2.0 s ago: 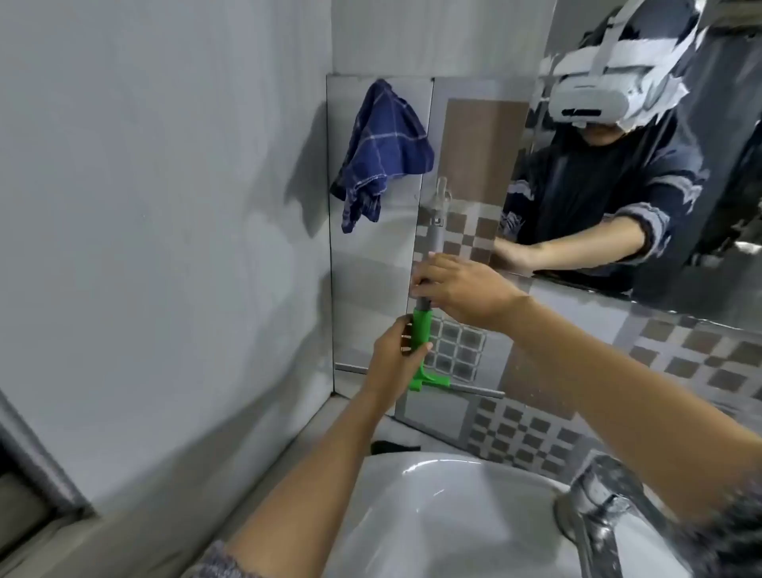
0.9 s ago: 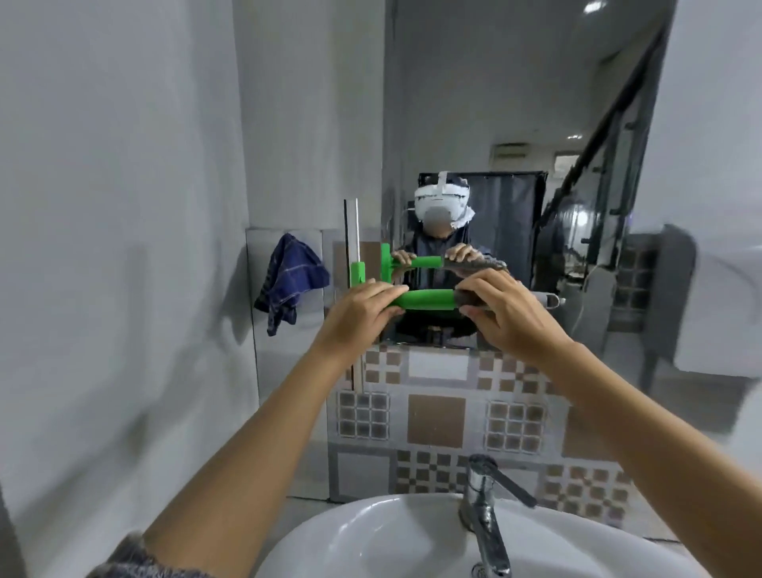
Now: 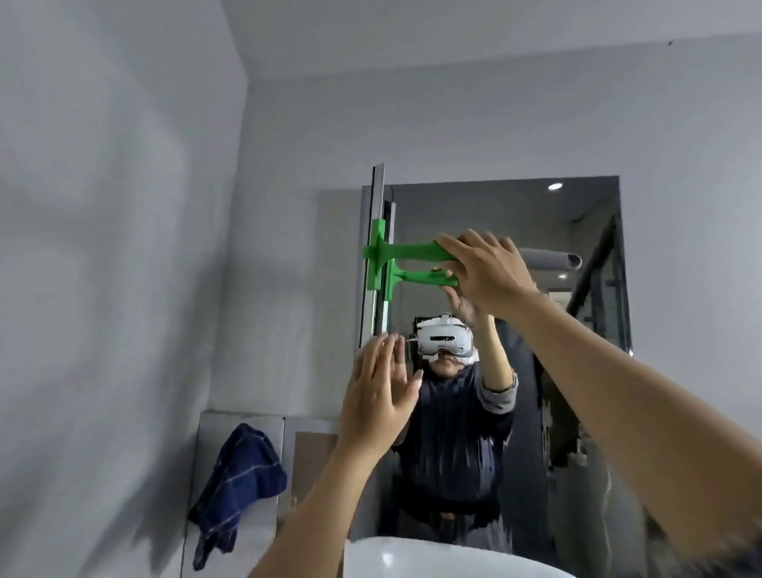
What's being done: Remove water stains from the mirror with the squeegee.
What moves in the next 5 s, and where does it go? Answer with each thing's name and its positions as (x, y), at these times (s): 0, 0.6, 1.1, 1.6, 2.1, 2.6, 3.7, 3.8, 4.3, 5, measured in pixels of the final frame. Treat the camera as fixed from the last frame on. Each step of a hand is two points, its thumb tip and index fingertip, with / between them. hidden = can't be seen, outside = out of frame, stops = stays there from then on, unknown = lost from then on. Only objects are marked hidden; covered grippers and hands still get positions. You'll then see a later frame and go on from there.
green and gray squeegee: (426, 251) (404, 260) (416, 256) (483, 254) (563, 263) (597, 281) (497, 341) (484, 338) (428, 342) (465, 333)
left hand: (418, 373)/(393, 337) (415, 423)/(377, 374) (415, 423)/(378, 373) (415, 419)/(381, 371) (416, 422)/(381, 376) (413, 427)/(380, 376) (393, 440)/(373, 382) (394, 439)/(376, 382) (396, 445)/(380, 392) (396, 440)/(369, 389)
right hand: (446, 257)/(435, 233) (422, 262)/(414, 241) (438, 257)/(428, 238) (506, 261)/(497, 238) (591, 276)/(581, 252) (619, 299)/(613, 281) (484, 340)/(488, 354) (470, 338)/(474, 353) (416, 352)/(432, 355) (466, 344)/(477, 315)

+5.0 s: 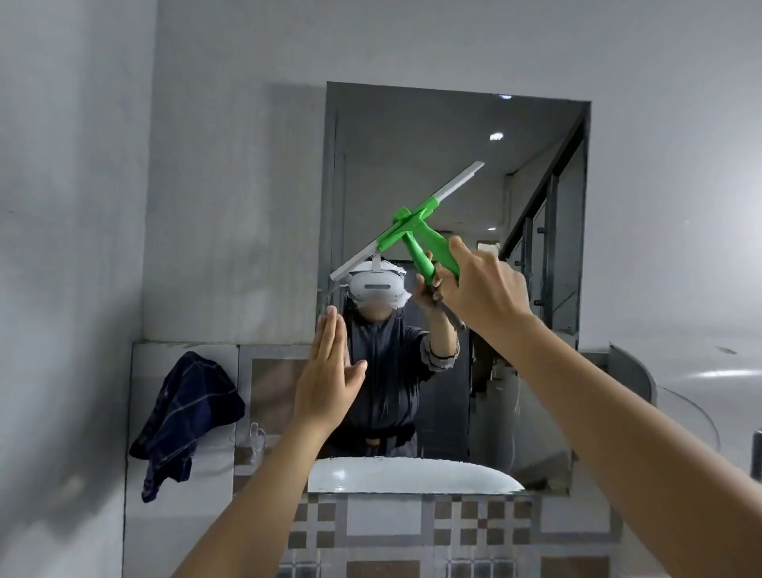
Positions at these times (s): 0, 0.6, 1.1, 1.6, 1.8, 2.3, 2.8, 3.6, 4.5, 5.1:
green and gray squeegee: (443, 250) (532, 270) (553, 321) (509, 334) (479, 333) (404, 319) (393, 324) (419, 302) (511, 344) (515, 387)
left hand: (363, 362)/(336, 312) (367, 363)/(338, 312) (358, 364)/(334, 311) (333, 327)/(329, 284) (327, 319)/(322, 284) (327, 331)/(322, 292) (339, 358)/(325, 315) (342, 388)/(324, 342) (335, 342)/(327, 305) (333, 319)/(332, 280)
right hand: (444, 261)/(455, 232) (539, 286)/(537, 263) (549, 343)/(561, 308) (493, 343)/(500, 350) (461, 334)/(469, 342) (387, 325)/(397, 329) (379, 344)/(404, 331) (422, 322)/(438, 299) (512, 365)/(521, 331) (502, 408)/(511, 393)

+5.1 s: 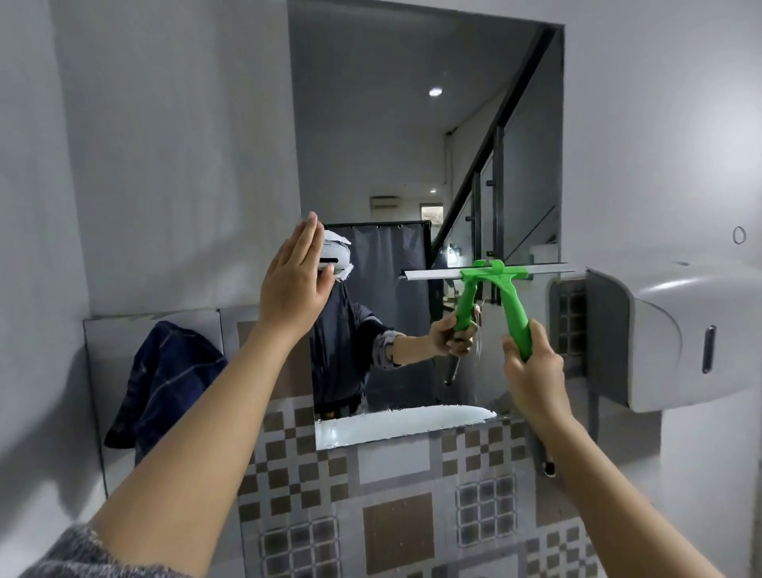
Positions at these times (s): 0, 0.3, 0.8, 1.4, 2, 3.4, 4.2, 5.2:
green and gray squeegee: (516, 316) (486, 338) (425, 363) (396, 384) (410, 391) (537, 409) (481, 437) (412, 496)
left hand: (324, 270)/(318, 227) (318, 265)/(317, 225) (313, 264)/(315, 224) (311, 264)/(312, 225) (321, 288)/(313, 251) (336, 316)/(309, 280) (322, 341)/(310, 298) (321, 357)/(307, 315)
right hand: (506, 337)/(511, 323) (470, 346)/(476, 350) (403, 374)/(413, 376) (374, 400)/(392, 389) (405, 417)/(425, 390) (535, 430)/(540, 421) (465, 446)/(466, 451) (398, 524)/(408, 508)

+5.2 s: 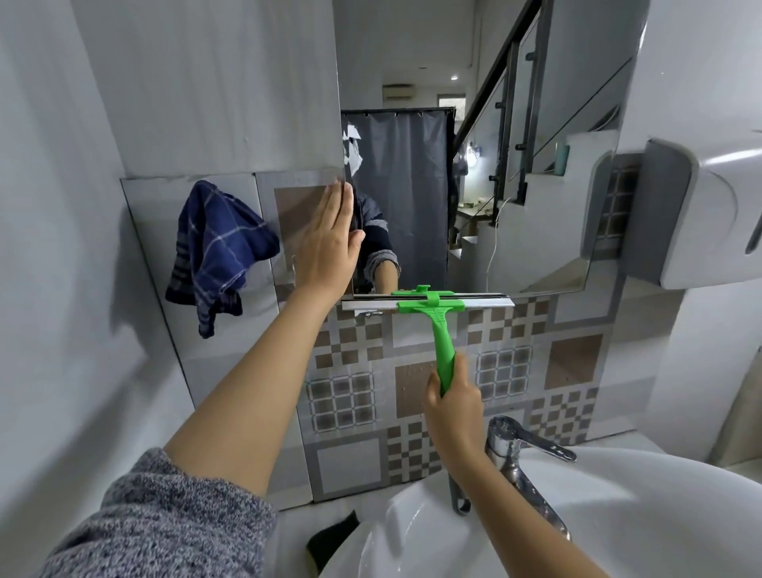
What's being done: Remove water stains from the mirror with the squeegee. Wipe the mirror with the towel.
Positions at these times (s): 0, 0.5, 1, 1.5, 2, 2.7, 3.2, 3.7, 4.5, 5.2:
green and gray squeegee: (444, 353) (446, 363) (467, 343) (493, 311) (399, 328) (305, 413) (309, 406) (318, 411) stops
blue plaid towel: (219, 250) (219, 250) (219, 250) (219, 250) (219, 250) (219, 250) (219, 250) (219, 250) (219, 250) (344, 227)
left hand: (359, 227)/(344, 183) (358, 253)/(347, 207) (446, 319)/(446, 287) (482, 329)/(477, 295) (404, 375)/(392, 354) (318, 472)/(298, 430) (323, 445)/(313, 423) (298, 423)/(295, 399) (201, 238)/(202, 216) (329, 200)/(294, 162)
right hand: (432, 373)/(440, 362) (441, 386)/(449, 369) (471, 365)/(469, 336) (517, 324)/(491, 290) (395, 329)/(438, 271) (296, 421)/(312, 351) (305, 413)/(316, 350) (317, 379)/(320, 336) (246, 214)/(227, 211) (386, 84)/(354, 67)

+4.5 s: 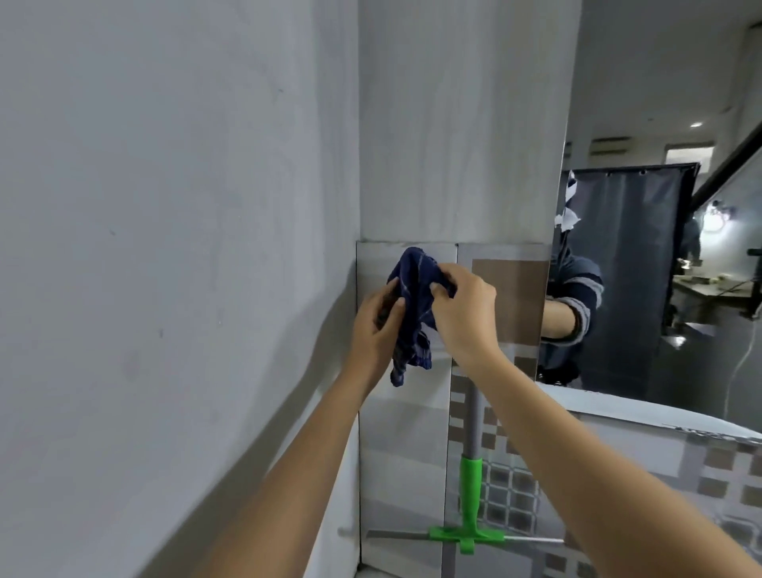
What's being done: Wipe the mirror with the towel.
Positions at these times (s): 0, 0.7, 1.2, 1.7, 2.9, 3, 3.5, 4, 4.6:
blue plaid towel: (413, 307) (565, 321) (646, 480) (702, 536) outside outside outside outside outside
left hand: (403, 297)/(408, 278) (548, 296)/(514, 252) (688, 421)/(740, 359) (693, 461)/(716, 382) outside outside outside (757, 395)/(739, 335) (745, 47)/outside
right hand: (445, 281)/(429, 276) (639, 175)/(600, 161) (745, 366)/(711, 347) outside/(712, 467) outside outside outside outside outside

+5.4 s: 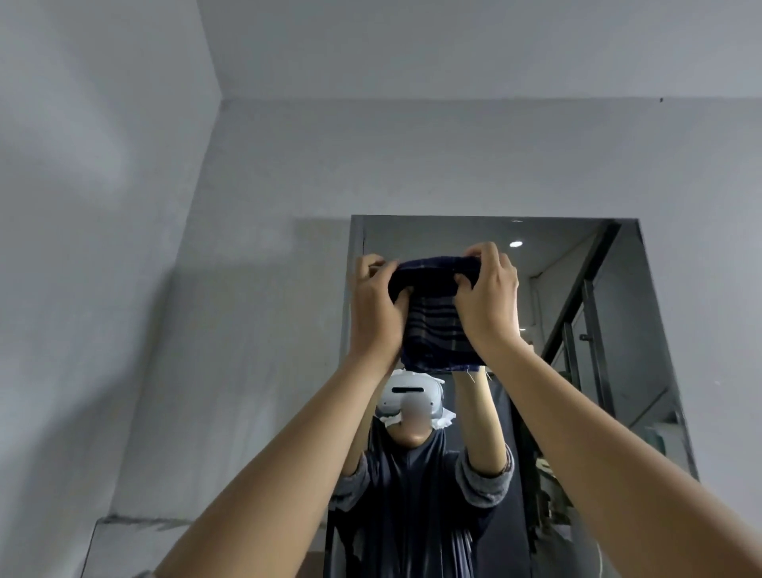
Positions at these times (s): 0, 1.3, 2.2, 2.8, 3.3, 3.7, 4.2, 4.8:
blue plaid towel: (437, 310) (432, 303) (415, 259) (551, 262) (611, 285) (589, 333) (471, 314) (417, 346)
left hand: (402, 289)/(398, 262) (370, 340)/(359, 300) (371, 344)/(358, 306) (367, 346)/(354, 309) (373, 367)/(353, 329) (374, 429)/(351, 386) (371, 450)/(348, 405) (375, 450)/(351, 403)
right hand: (468, 275)/(466, 256) (398, 288)/(438, 246) (389, 246)/(403, 208) (530, 242)/(554, 208) (593, 262)/(630, 237) (579, 309)/(626, 289) (453, 295)/(494, 267) (401, 356)/(393, 309)

